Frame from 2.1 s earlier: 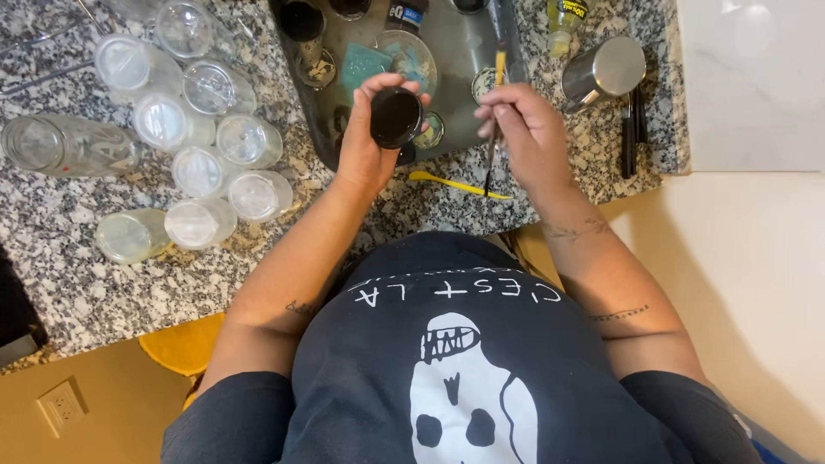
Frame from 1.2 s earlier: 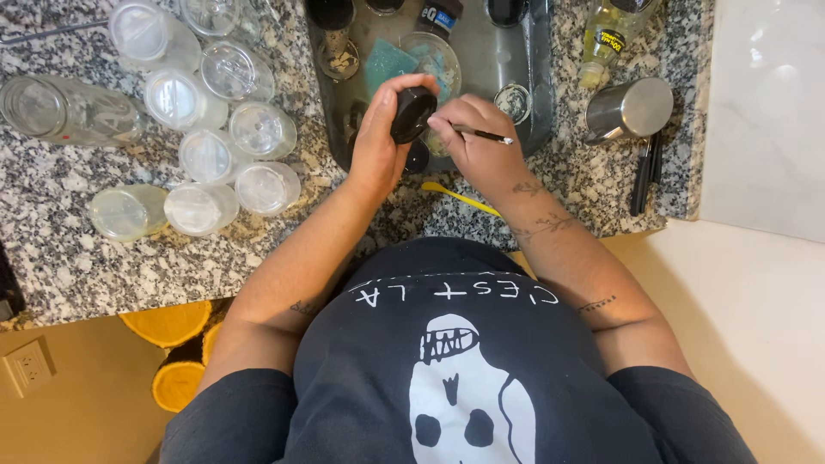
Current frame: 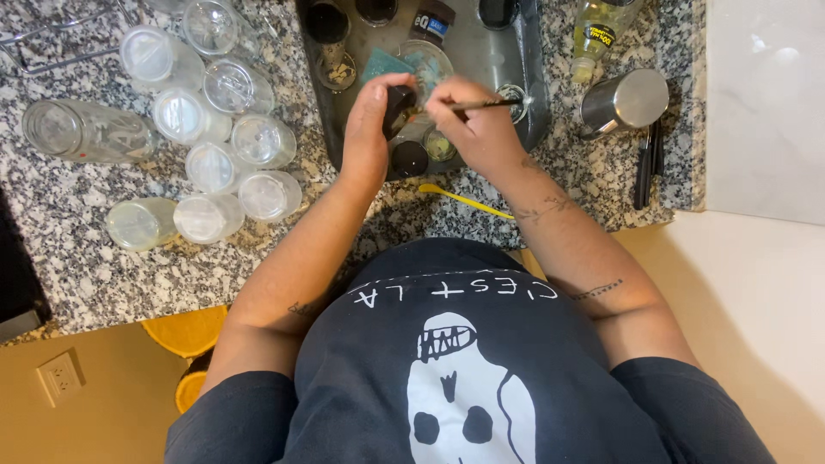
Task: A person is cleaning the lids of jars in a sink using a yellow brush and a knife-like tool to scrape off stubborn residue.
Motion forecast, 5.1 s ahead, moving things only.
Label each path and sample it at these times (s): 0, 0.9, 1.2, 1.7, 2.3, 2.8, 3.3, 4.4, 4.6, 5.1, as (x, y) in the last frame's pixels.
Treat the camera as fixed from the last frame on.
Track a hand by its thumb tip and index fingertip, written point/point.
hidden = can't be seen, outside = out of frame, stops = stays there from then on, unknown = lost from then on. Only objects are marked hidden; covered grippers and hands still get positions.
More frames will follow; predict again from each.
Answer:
thin black-handled paintbrush: (477, 104) (466, 120) (477, 102) (490, 108) (443, 154) stops
left hand: (383, 89)/(409, 83) (365, 76)/(411, 82) (389, 98)/(399, 96) (388, 93)/(403, 90) (385, 89)/(413, 96) (368, 81)/(400, 91) (381, 84)/(405, 94) (380, 80)/(399, 87) (382, 82)/(403, 89) (384, 87)/(405, 92)
right hand: (434, 104)/(435, 114) (438, 121)/(440, 129) (457, 105)/(451, 118) (472, 115)/(466, 117) (425, 144)/(420, 145) (425, 142)/(420, 140) (424, 152)/(419, 147) (426, 152)/(422, 151) (423, 156)/(417, 152) (424, 149)/(421, 147)

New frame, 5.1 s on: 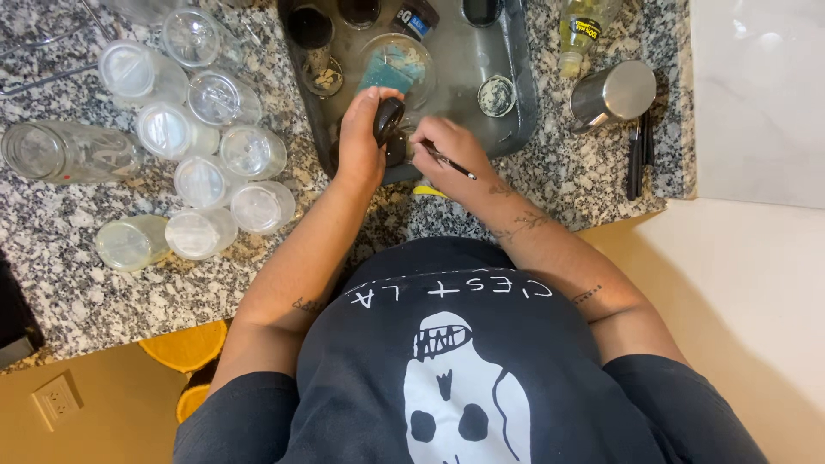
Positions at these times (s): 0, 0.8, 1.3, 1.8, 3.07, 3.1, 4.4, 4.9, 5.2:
black jar lid: (388, 120) (381, 123) (381, 124) (393, 118) (423, 37) (424, 36) (431, 27) (430, 45) (425, 59)
thin black-handled paintbrush: (441, 157) (439, 140) (444, 139) (455, 129) outside outside outside outside outside
left hand: (374, 90)/(395, 94) (356, 100)/(387, 95) (348, 94)/(387, 99) (356, 94)/(398, 93) (389, 14)/outside (388, 12)/outside outside (430, 27)/(425, 8) (450, 68)/(408, 25)
right hand: (418, 151)/(414, 149) (412, 137)/(406, 145) (419, 135)/(416, 141) (420, 119)/(428, 132) outside outside outside outside outside

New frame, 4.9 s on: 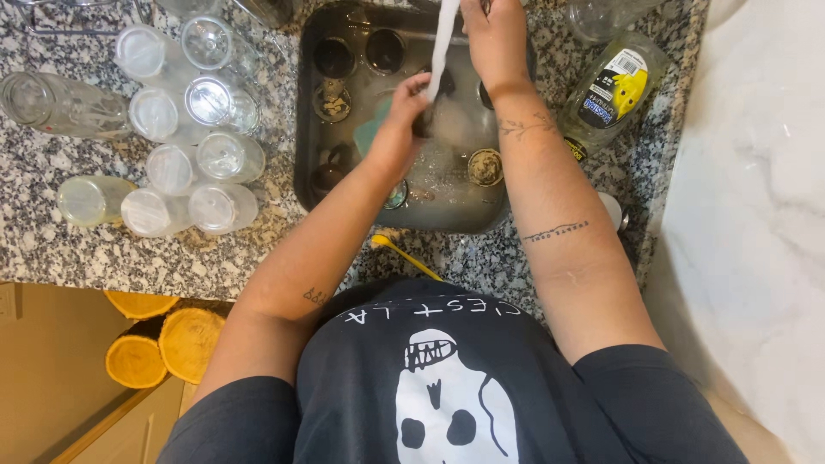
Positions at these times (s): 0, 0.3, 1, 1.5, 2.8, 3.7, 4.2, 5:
black jar lid: (424, 113) (416, 124) (401, 180) (352, 174) (287, 225) (341, 216) (351, 207) (374, 213)
thin black-handled paintbrush: (485, 6) (487, 17) (493, 47) (488, 137) (428, 216) (375, 234) (387, 222) (442, 220)
left hand: (427, 99)/(430, 80) (437, 139)/(409, 90) (413, 196)/(397, 166) (312, 153)/(381, 145) (312, 241)/(266, 200) (353, 237)/(346, 182) (357, 229)/(352, 179) (386, 234)/(374, 186)
right hand: outside/(469, 13) outside/(476, 8) (459, 64)/(462, 62) (467, 127)/(450, 130) (414, 210)/(411, 203) (343, 214)/(347, 229) (350, 202)/(363, 217) (413, 193)/(408, 185)

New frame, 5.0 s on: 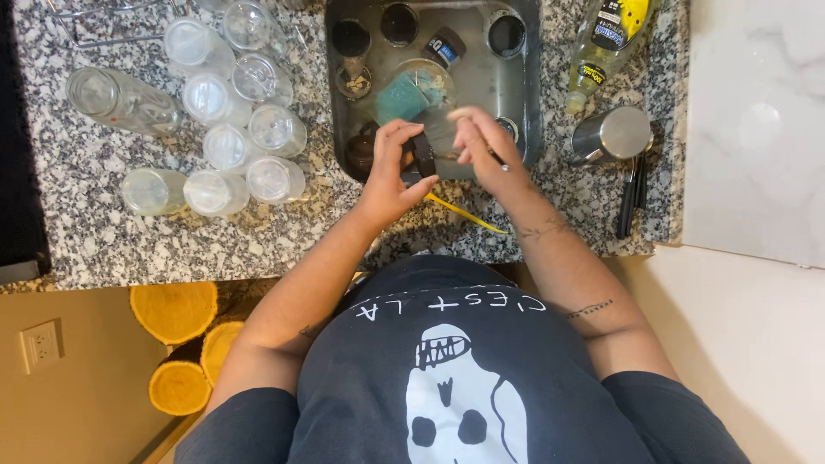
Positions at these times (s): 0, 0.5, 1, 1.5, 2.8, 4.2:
black jar lid: (423, 155) (419, 145) (416, 144) (419, 146) (420, 147) (443, 79)
thin black-handled paintbrush: (489, 150) (503, 178) (491, 174) (503, 167) (485, 167) (533, 176)
left hand: (435, 176)/(421, 126) (441, 154)/(413, 119) (440, 155)/(409, 123) (439, 155)/(411, 123) (440, 159)/(416, 126) (440, 74)/(451, 49)
right hand: (459, 125)/(450, 124) (465, 158)/(458, 152) (457, 160)/(449, 156) (464, 150)/(458, 145) (451, 160)/(449, 156) (505, 170)/(496, 163)

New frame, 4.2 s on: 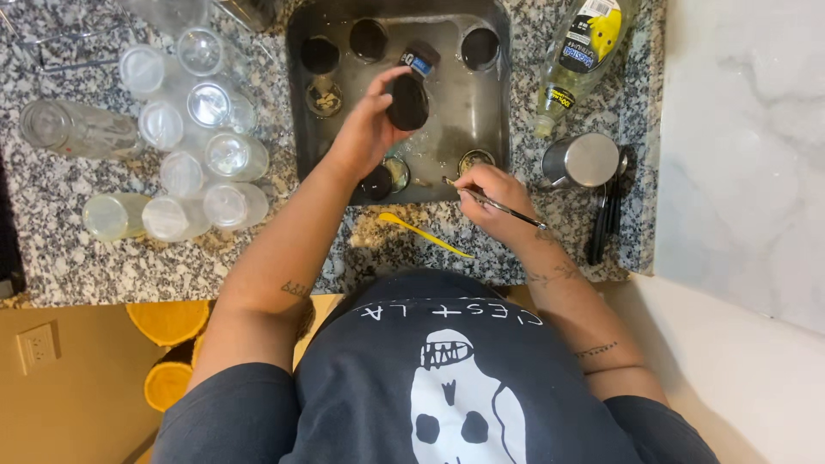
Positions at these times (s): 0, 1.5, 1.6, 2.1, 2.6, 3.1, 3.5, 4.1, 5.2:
black jar lid: (406, 102) (348, 190) (330, 208) (182, 276) (185, 263) stops
thin black-handled paintbrush: (495, 204) (447, 254) (433, 252) (363, 224) (364, 240) (433, 249) (511, 234) (540, 230) (512, 244)
gold metal lid with residue: (476, 164) (476, 164) (476, 164) (476, 164) (476, 164) (476, 164) (476, 164) (478, 168) (404, 144)
left hand: (395, 102)/(408, 73) (365, 208)/(339, 169) (346, 227)/(314, 193) (201, 274)/(131, 272) (220, 279)/(214, 268) (343, 222)/(350, 218) (403, 173)/(408, 163) (465, 170)/(463, 145) (399, 150)/(396, 129)
right hand: (467, 197)/(459, 189) (443, 214)/(435, 205) (432, 206)/(426, 197) (402, 177)/(388, 161) (406, 186)/(391, 182) (462, 204)/(452, 186) (499, 204)/(488, 193) (497, 215)/(484, 212) (490, 216)/(476, 212)

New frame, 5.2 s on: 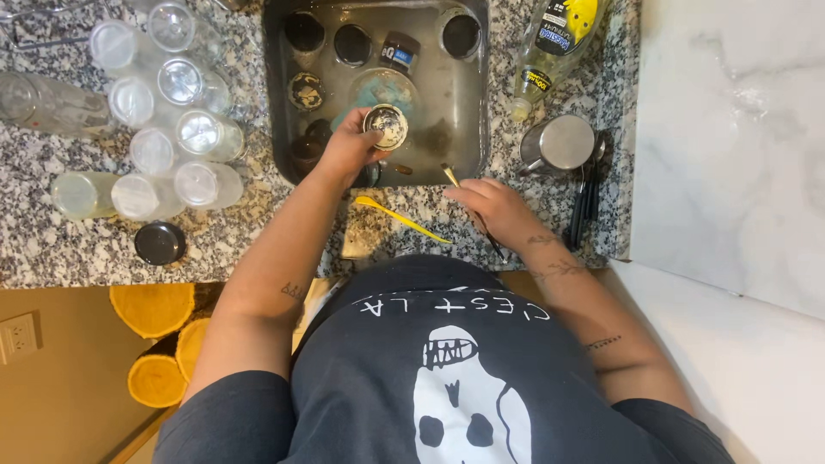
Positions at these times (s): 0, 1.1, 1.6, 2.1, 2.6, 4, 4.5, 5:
thin black-handled paintbrush: (474, 213) (443, 215) (443, 215) (443, 215) hidden hidden hidden hidden
yellow plastic scraping tool: (402, 218) (384, 210) (379, 143) (376, 156) (368, 154) (377, 147) (382, 144) (353, 136)
gold metal lid with residue: (384, 128) (358, 130) (366, 142) (365, 148) (366, 148) (352, 139) (356, 131) (368, 143)
left hand: (380, 135)/(377, 114) (348, 122)/(352, 118) (363, 128)/(358, 126) (353, 116)/(382, 122) (355, 118)/(381, 123) (330, 116)/(360, 110) (330, 107)/(366, 105) (351, 111)/(387, 119)
right hand: (465, 197)/(451, 193) (405, 216)/(403, 212) (408, 156)/(386, 144) (410, 163)/(386, 157) (401, 165)/(376, 157) (395, 154)/(371, 142) (390, 168)/(382, 132) (382, 156)/(356, 138)

